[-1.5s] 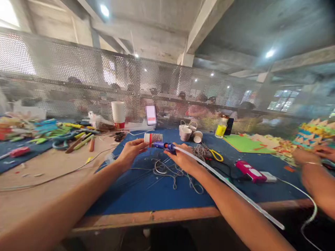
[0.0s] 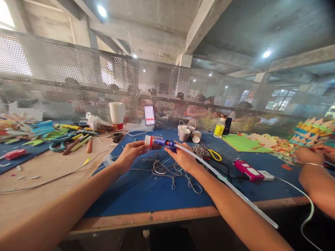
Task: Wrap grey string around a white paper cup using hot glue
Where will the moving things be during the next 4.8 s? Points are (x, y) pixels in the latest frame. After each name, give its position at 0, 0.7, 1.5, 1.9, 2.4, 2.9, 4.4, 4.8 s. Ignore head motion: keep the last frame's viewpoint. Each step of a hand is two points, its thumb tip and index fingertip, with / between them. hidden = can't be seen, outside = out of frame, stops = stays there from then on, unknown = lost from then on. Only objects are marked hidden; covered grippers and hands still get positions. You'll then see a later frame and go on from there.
white paper cup with red band: (154, 142) (154, 142) (155, 140) (156, 141) (160, 149) (162, 153) stops
blue hot glue gun: (169, 144) (182, 140) (175, 148) stops
left hand: (151, 145)/(153, 144) (151, 144)/(152, 144) (151, 143)/(153, 141) (153, 145)/(155, 143) (159, 150)/(161, 149) (160, 155)/(163, 154) stops
right hand: (165, 149)/(172, 148) (178, 141)/(179, 148) (155, 157)/(153, 151) (156, 155)/(155, 157) (164, 146)/(164, 147) stops

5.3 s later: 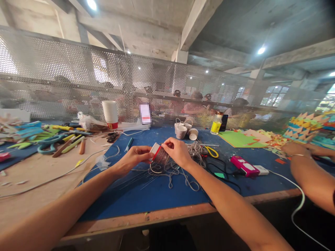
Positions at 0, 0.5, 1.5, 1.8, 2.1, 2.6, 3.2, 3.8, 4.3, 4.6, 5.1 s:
white paper cup with red band: (159, 153) (159, 153) (159, 154) (160, 154) (159, 151) (157, 146) (155, 146) (155, 149) (154, 150) (154, 147) (153, 145)
left hand: (156, 154)/(159, 153) (156, 154)/(160, 154) (156, 156)/(160, 154) (156, 155)/(160, 153) (154, 153)/(158, 152) (149, 148)/(154, 146) (148, 143)/(150, 145) (148, 145)/(151, 146) (148, 146)/(150, 146) (147, 145)/(148, 146) (147, 143)/(148, 144)
right hand: (162, 145)/(163, 146) (162, 145)/(164, 147) (163, 146)/(164, 148) (163, 145)/(164, 147) (166, 140)/(164, 144) (158, 149)/(161, 141) (157, 152)/(159, 140) (162, 145)/(160, 142) (163, 145)/(161, 146) (162, 146)/(160, 148) (165, 145)/(169, 153)

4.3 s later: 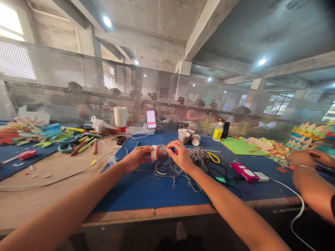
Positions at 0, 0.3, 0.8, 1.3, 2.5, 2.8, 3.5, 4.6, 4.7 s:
white paper cup with red band: (160, 152) (160, 150) (159, 148) (158, 148) (158, 147) (158, 148) (157, 147) (156, 143) (156, 142)
blue hot glue gun: (174, 150) (175, 150) (177, 151) (179, 151) (182, 133) (181, 132) (180, 135) (169, 146) (169, 146)
right hand: (168, 148)/(167, 149) (167, 149)/(166, 151) (170, 148)/(173, 156) (183, 144)/(184, 147) (183, 136)/(184, 139) (181, 136)/(181, 137) (175, 141)/(173, 141) (165, 150)/(168, 149) (165, 150)/(169, 149)

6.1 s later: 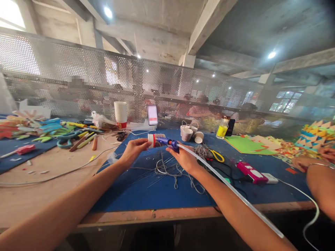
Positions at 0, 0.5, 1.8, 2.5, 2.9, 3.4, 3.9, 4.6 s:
blue hot glue gun: (171, 144) (171, 144) (170, 146) (169, 146) (173, 141) (183, 136) (179, 147) hidden
right hand: (166, 149)/(172, 147) (167, 149)/(172, 148) (166, 151)/(171, 148) (166, 151)/(171, 148) (167, 146)/(171, 149) (181, 141)/(180, 144) (181, 147)/(185, 148) (165, 148)/(166, 151)

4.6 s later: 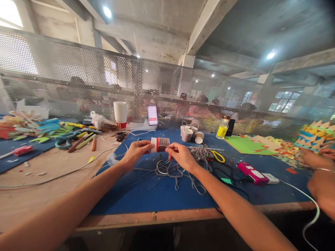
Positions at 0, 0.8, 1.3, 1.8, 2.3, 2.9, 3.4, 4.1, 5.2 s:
white paper cup with red band: (160, 144) (166, 157) (166, 157) (167, 157) (167, 158) (167, 158) (167, 159) (167, 159) (166, 154)
left hand: (156, 145)/(157, 146) (163, 155)/(160, 160) (163, 156)/(161, 160) (163, 156)/(160, 161) (162, 156)/(161, 161) (162, 157)/(162, 161) (162, 157)/(163, 161) (163, 157)/(164, 161) (161, 153)/(160, 159)
right hand: (165, 149)/(167, 152) (169, 146)/(168, 148) (170, 145)/(170, 149) (171, 145)/(171, 149) (171, 146)/(171, 150) (171, 147)/(171, 150) (170, 148)/(171, 152) (170, 149)/(170, 153) (173, 142)/(170, 149)

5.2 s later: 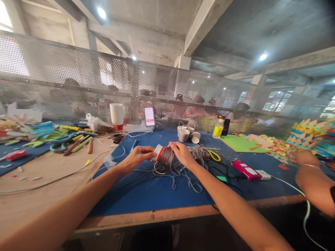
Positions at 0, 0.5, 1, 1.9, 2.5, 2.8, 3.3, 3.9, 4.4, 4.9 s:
white paper cup with red band: (163, 154) (160, 148) (159, 148) (152, 143) stops
blue hot glue gun: hidden (173, 149) (173, 149) (173, 149) (177, 144) (180, 137) (176, 132) (168, 140) (164, 146) (164, 147)
left hand: (158, 154)/(157, 159) (153, 146)/(155, 147) (155, 148)/(154, 150) (149, 143)/(148, 144) stops
right hand: (170, 143)/(167, 149) (162, 153)/(164, 144) (165, 149)/(165, 147) (182, 144)/(183, 146) (180, 147)/(184, 153) (183, 137)/(181, 142) (176, 139)/(178, 137) (166, 146)/(166, 147) (162, 152)/(164, 148) (162, 153)/(165, 151)

